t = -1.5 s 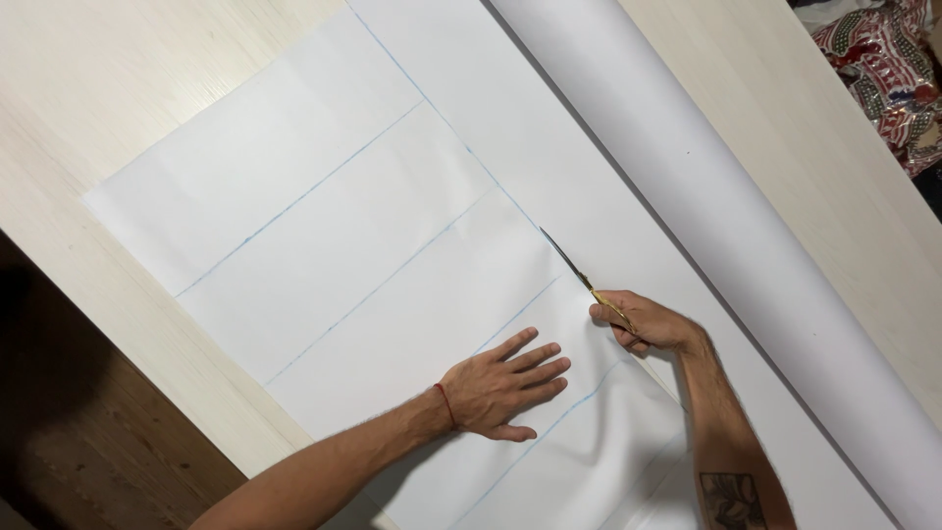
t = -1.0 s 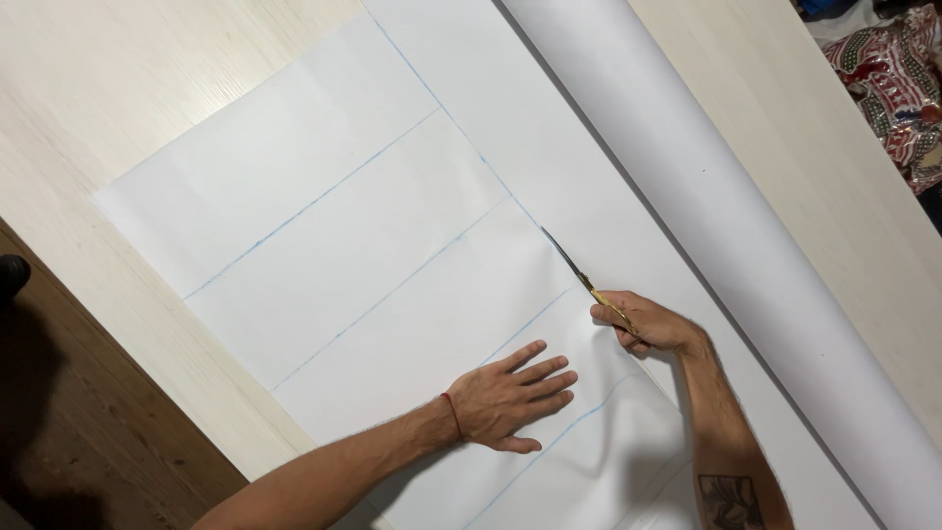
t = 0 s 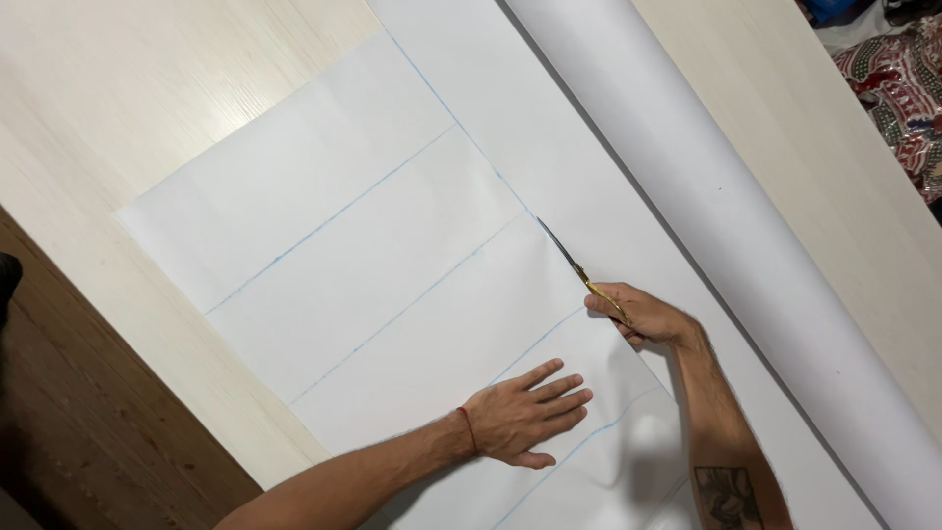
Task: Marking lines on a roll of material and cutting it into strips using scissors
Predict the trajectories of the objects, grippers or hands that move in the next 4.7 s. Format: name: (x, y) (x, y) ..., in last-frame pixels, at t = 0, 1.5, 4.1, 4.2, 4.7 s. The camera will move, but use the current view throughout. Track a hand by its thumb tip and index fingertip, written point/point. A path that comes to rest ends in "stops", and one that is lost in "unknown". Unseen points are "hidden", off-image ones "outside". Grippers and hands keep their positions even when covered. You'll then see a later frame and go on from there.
gold-handled scissors: (583, 277) (557, 253) (508, 189) stops
right hand: (580, 298)/(611, 308) (555, 272)/(583, 289) (511, 206)/(523, 230) stops

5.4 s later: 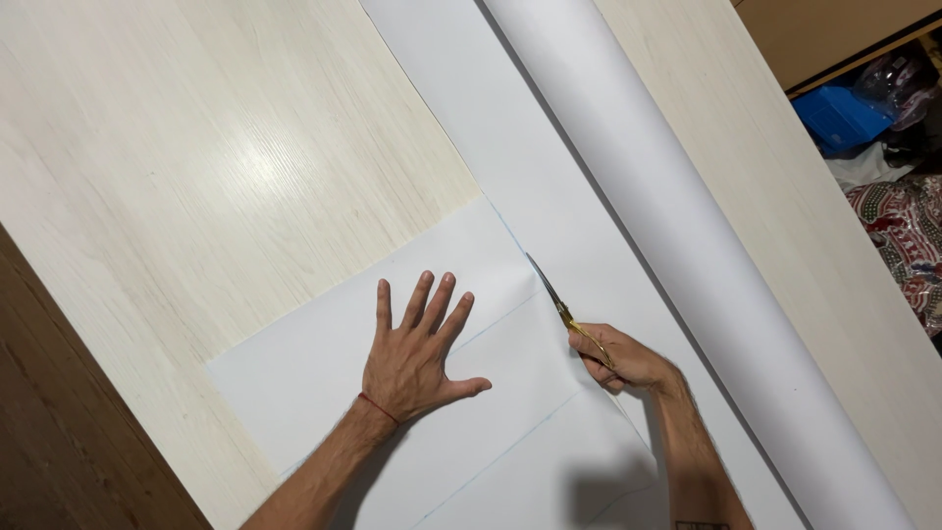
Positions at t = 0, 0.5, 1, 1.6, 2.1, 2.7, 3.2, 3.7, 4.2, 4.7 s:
gold-handled scissors: (565, 314) (555, 302) (545, 287) (534, 269) (525, 253) (514, 235) (644, 270) (561, 526) outside outside
white sheet with blue lines: (456, 420) (456, 420) (456, 420) (456, 420) (456, 420) (456, 420) (444, 374) (508, 465) (499, 501) (436, 455)
left hand: (495, 386)/(471, 297) (490, 389)/(471, 294) (491, 386)/(470, 292) (488, 386)/(469, 292) (488, 387)/(468, 293) (488, 387)/(466, 293) (460, 398)/(434, 303) (364, 399)/(350, 351) (275, 449)/(273, 366) (317, 494)/(338, 470)
right hand: (568, 334)/(581, 356) (555, 319)/(577, 340) (544, 305)/(562, 327) (531, 285)/(545, 310) (523, 268)/(543, 292) (509, 251)/(538, 271) (610, 298)/(620, 327) outside outside outside

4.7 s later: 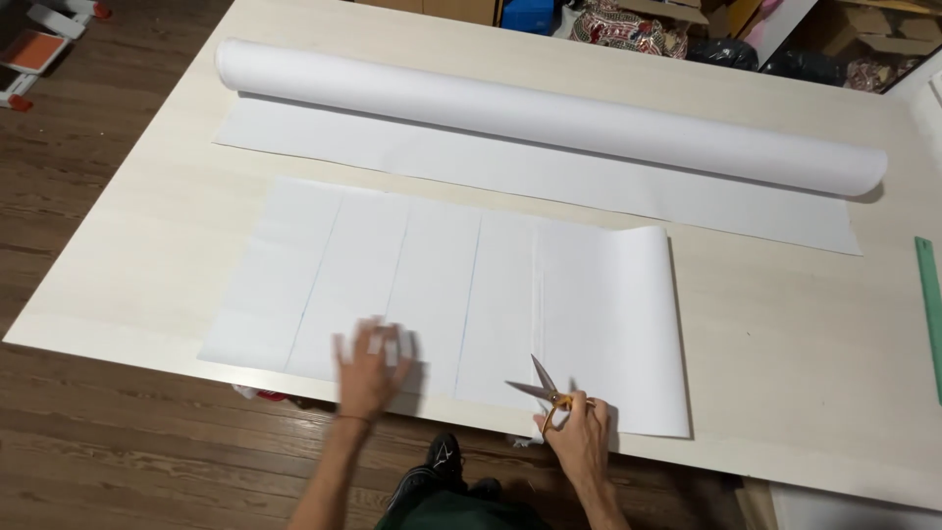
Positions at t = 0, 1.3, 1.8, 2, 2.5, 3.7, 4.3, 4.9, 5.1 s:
gold-handled scissors: (556, 397) (844, 410) (766, 497) (764, 470) (762, 463) (761, 461) (764, 449) (763, 439) (760, 437)
white sheet with blue lines: (456, 306) (477, 283) (513, 288) stops
left hand: (403, 353)/(398, 325) (444, 349)/(429, 300) (711, 429)/(707, 410) (722, 426)/(716, 409) (741, 429)/(748, 416) (741, 423)/(747, 421) (750, 430)/(752, 425) (750, 429)/(748, 425) (737, 443)/(740, 434)
right hand: (537, 419)/(567, 397) (808, 415)/(827, 427) (773, 509)/outside (759, 485)/(762, 517) (759, 477)/(756, 505) (762, 471)/(732, 493) (762, 457)/(743, 482) (762, 445)/(740, 473) (762, 444)/(736, 469)

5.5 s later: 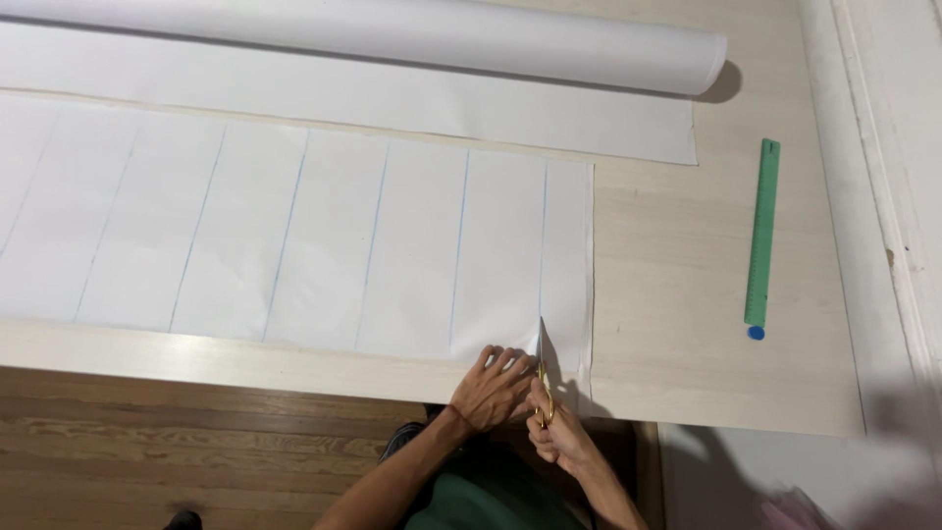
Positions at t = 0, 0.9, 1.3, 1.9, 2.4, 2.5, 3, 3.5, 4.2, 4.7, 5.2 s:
gold-handled scissors: (542, 371) (541, 353) (541, 337) (540, 314) (541, 290) (541, 284) (542, 260) (544, 235) (545, 203) (546, 191) (594, 273)
left hand: (541, 404)/(537, 369) (540, 419)/(535, 368) (532, 423)/(533, 372) (528, 422)/(533, 375) (528, 423)/(543, 366) (527, 423)/(543, 366) (526, 419)/(542, 365) (526, 418)/(543, 366) (527, 418)/(542, 366) (524, 402)/(543, 369) (535, 407)/(547, 369)
right hand: (533, 381)/(530, 416) (529, 361)/(515, 372) (529, 345)/(517, 372) (528, 321)/(523, 349) (530, 298)/(523, 321) (530, 291)/(523, 315) (530, 265)/(527, 291) (534, 238)/(526, 265) (535, 203)/(535, 233) (534, 191)/(533, 219) (555, 281)/(575, 271)

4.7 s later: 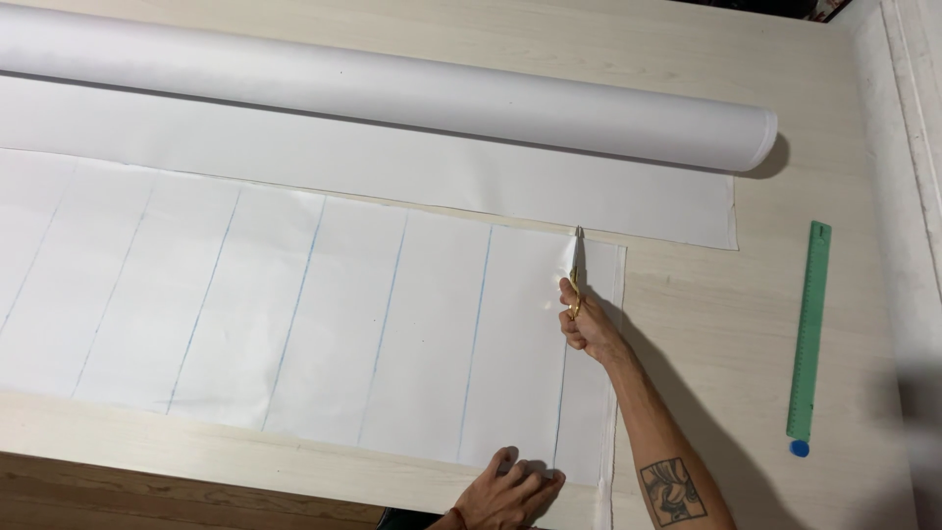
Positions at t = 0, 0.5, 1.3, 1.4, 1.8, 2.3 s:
gold-handled scissors: (574, 277) (624, 376) (809, 405) (928, 343) (911, 286) (895, 231)
narrow white offcut strip: (589, 375) (589, 375) (727, 417) (817, 375) outside (821, 228)
left hand: (540, 513)/(563, 478) outside/(567, 486) outside/(708, 517) outside/(698, 498) (658, 486)/(647, 458) (631, 483)/(613, 468)
right hand: (562, 280)/(558, 302) (581, 383)/(602, 368) (748, 407)/(778, 406) (849, 341)/(885, 343) outside (862, 236)/(878, 233)

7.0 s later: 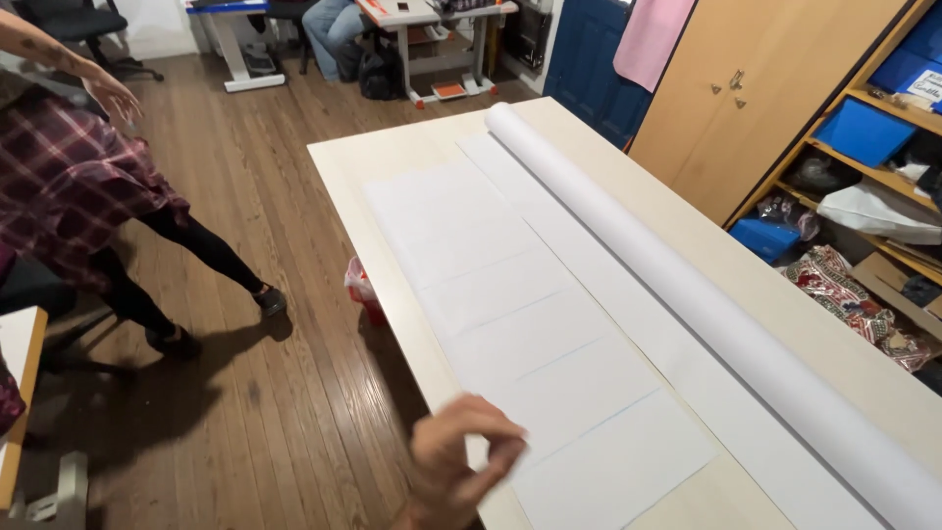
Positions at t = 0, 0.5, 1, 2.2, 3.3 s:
gold-handled scissors: hidden hidden outside (481, 511) (480, 505)
white sheet with blue lines: (523, 331) (523, 331) (507, 324) (495, 288) (495, 288)
left hand: (520, 440)/(518, 435) (538, 518)/(535, 503) (500, 517)/(524, 487) (502, 479)/(512, 480) (504, 472)/(512, 478)

